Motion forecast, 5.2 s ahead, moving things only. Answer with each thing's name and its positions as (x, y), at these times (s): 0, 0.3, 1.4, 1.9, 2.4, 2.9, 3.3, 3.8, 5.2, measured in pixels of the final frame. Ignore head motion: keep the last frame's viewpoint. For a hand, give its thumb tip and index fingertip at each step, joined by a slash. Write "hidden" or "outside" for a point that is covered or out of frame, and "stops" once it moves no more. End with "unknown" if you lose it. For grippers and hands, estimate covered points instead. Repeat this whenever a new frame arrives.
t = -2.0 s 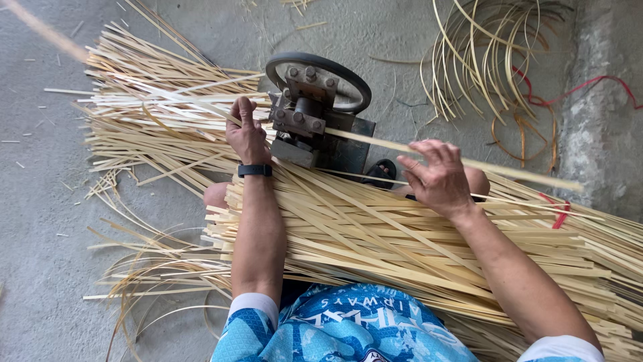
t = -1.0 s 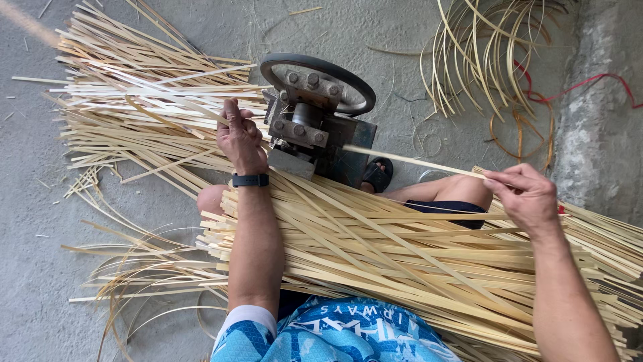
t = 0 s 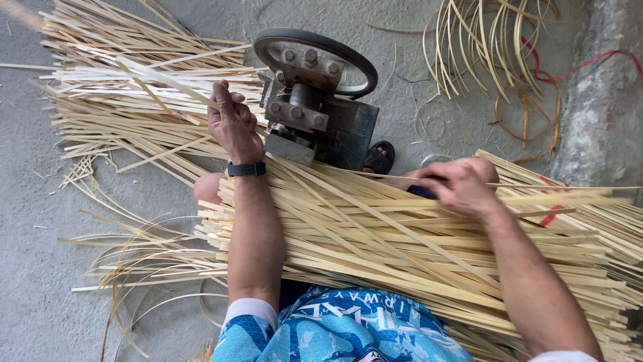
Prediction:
small bunch of split bamboo strips: (176, 85) (170, 95) (170, 97) (171, 93) (171, 90) (170, 92) (169, 95) (172, 92) (187, 70)
thin bamboo strip: (482, 184) (497, 160) hidden hidden hidden hidden hidden hidden hidden
thin bamboo strip: hidden hidden (496, 162) (487, 158) (375, 126) hidden hidden hidden hidden
thin bamboo strip: hidden hidden hidden hidden hidden (507, 187) (479, 151) (332, 113) hidden
left hand: (216, 90)/(224, 84) (210, 96)/(217, 85) (208, 95)/(213, 84) (212, 95)/(219, 86) (211, 91)/(214, 82) (204, 93)/(211, 83) (208, 93)/(215, 86) (210, 90)/(214, 85) (237, 75)/(245, 78)
right hand: (422, 184)/(418, 178) (506, 166)/(510, 161) (514, 163)/(518, 161) (499, 161)/(506, 158) (410, 209)/(412, 197) (523, 190)/(522, 180) (508, 162)/(516, 159) (434, 219)/(434, 197) (468, 161)/(477, 153)

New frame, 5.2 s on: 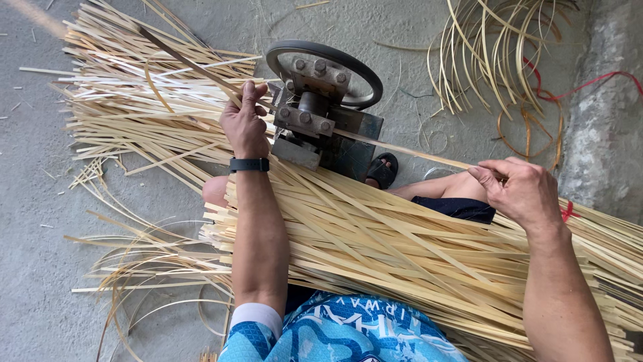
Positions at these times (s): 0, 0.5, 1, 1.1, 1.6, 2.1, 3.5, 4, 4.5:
small bunch of split bamboo strips: (201, 75) (202, 76) (176, 105) (174, 100) (179, 91) (176, 91) (154, 80) (233, 73) (65, 63)
dark bamboo strip: (337, 132) (140, 50) hidden hidden hidden hidden hidden hidden hidden
thin bamboo strip: hidden hidden (497, 173) (481, 171) (373, 129) hidden hidden hidden hidden
thin bamboo strip: hidden hidden hidden hidden hidden hidden hidden (335, 118) (496, 165)
left hand: (248, 82)/(255, 84) (244, 83)/(250, 77) (198, 101)/(207, 86) (198, 99)/(214, 83) (204, 94)/(226, 82) (202, 93)/(222, 82) (193, 79)/(185, 66) (292, 161)/(308, 155) (92, 63)/(128, 41)
right hand: (470, 172)/(479, 165) (412, 230)/(411, 217) (509, 178)/(507, 175) (490, 170)/(490, 167) (391, 212)/(395, 201) (496, 172)/(498, 169) (417, 191)/(417, 185) (365, 114)/(353, 78) (446, 156)/(449, 153)

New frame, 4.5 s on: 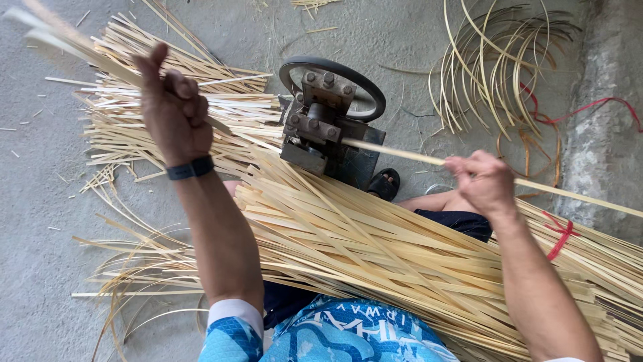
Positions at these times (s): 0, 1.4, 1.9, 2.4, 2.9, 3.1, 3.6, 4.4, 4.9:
small bunch of split bamboo strips: (111, 65) (192, 98) (193, 102) (203, 93) (213, 85) (216, 85) (189, 93) (208, 88) (210, 92)
thin bamboo strip: hidden (402, 240) (529, 168) (481, 191) (346, 141) (212, 79) hidden hidden hidden
thin bamboo strip: hidden hidden hidden hidden hidden hidden (427, 219) (406, 157) hidden
left hand: (134, 66)/(165, 49) (212, 95)/(229, 88) (214, 99)/(233, 92) (239, 94)/(249, 100) (250, 92)/(260, 89) (251, 89)/(261, 86) (221, 93)/(233, 84) (245, 90)/(249, 90) (240, 86)/(250, 88)
right hand: (445, 165)/(448, 164) (390, 240)/(394, 238) (547, 180)/(549, 178) (429, 174)/(427, 170) (414, 182)/(421, 167) (391, 220)/(393, 215) (425, 215)/(425, 211) (402, 197)/(402, 185) (417, 222)/(415, 217)

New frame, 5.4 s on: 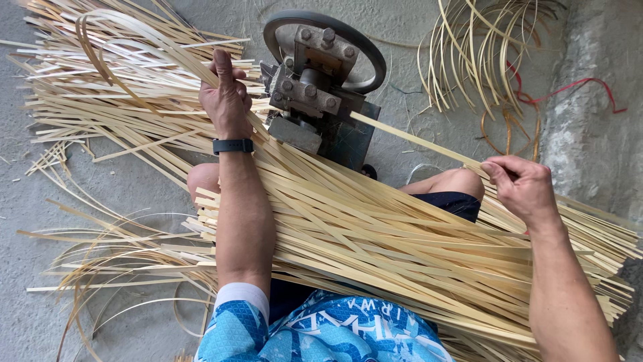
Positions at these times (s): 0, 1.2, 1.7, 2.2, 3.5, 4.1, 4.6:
thin bamboo strip: hidden hidden (513, 134) hidden (422, 148) (366, 129) (272, 89)
right hand: (484, 164)/(482, 161) (392, 195)/(392, 193) (534, 137)/(527, 146) (596, 103)/(605, 107) (444, 146)/(453, 146) (382, 141)/(380, 135) (399, 194)/(396, 192)

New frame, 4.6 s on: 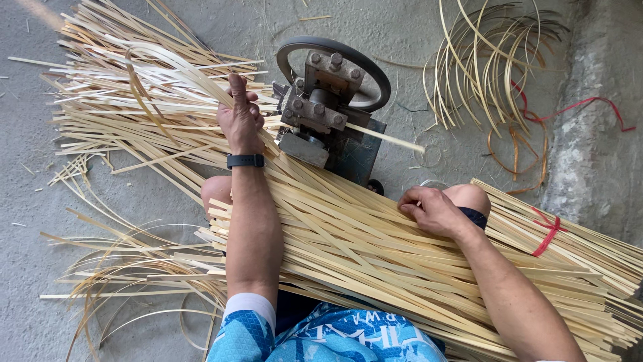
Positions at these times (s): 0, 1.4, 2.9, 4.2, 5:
large loose bundle of bamboo strips: (412, 253) (436, 247) (420, 255) stops
small bunch of split bamboo strips: (196, 78) (118, 100) (188, 75) (202, 70) (172, 81)
left hand: (232, 77)/(244, 85) (167, 96)/(186, 75) (225, 72)/(232, 74) (243, 73)/(249, 80) (207, 78)/(225, 73)
right hand: (404, 206)/(400, 205) (395, 229)/(421, 196) (400, 182)/(400, 178) (419, 163)/(424, 155) (463, 173)/(458, 168)

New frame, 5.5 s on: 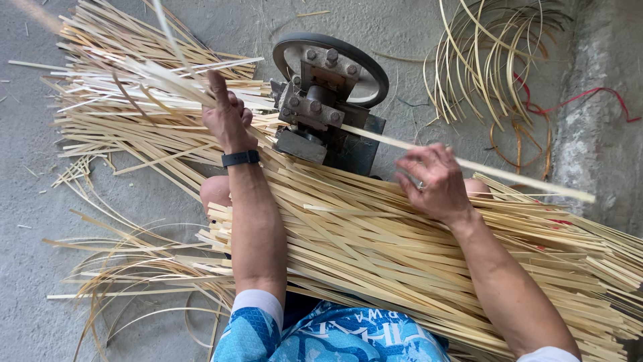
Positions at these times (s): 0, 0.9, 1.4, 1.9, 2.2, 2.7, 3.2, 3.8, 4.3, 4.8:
small bunch of split bamboo strips: (176, 82) (181, 87) (180, 87) (186, 86) (181, 86) (178, 87) (190, 83) (192, 78) stops
thin bamboo strip: hidden (472, 194) (488, 165) (434, 145) (264, 109) hidden hidden hidden hidden hidden
thin bamboo strip: hidden hidden hidden hidden hidden (497, 178) (446, 164) hidden hidden hidden
thin bamboo strip: hidden hidden hidden hidden hidden hidden hidden (491, 202) (506, 175) (418, 140)
left hand: (214, 77)/(224, 85) (209, 77)/(224, 79) (209, 79)/(222, 77) (217, 77)/(228, 82) (219, 79)/(229, 84) (215, 78)/(225, 87) (232, 76)/(236, 83) (228, 70)/(235, 78) stops
right hand: (399, 176)/(399, 167) (431, 192)/(427, 190) (471, 164)/(471, 159) (414, 186)/(415, 175) (423, 200)/(420, 195) (500, 179)/(502, 177) (415, 175)/(417, 161) (442, 199)/(437, 181) (505, 177)/(506, 172) (415, 187)/(415, 175)

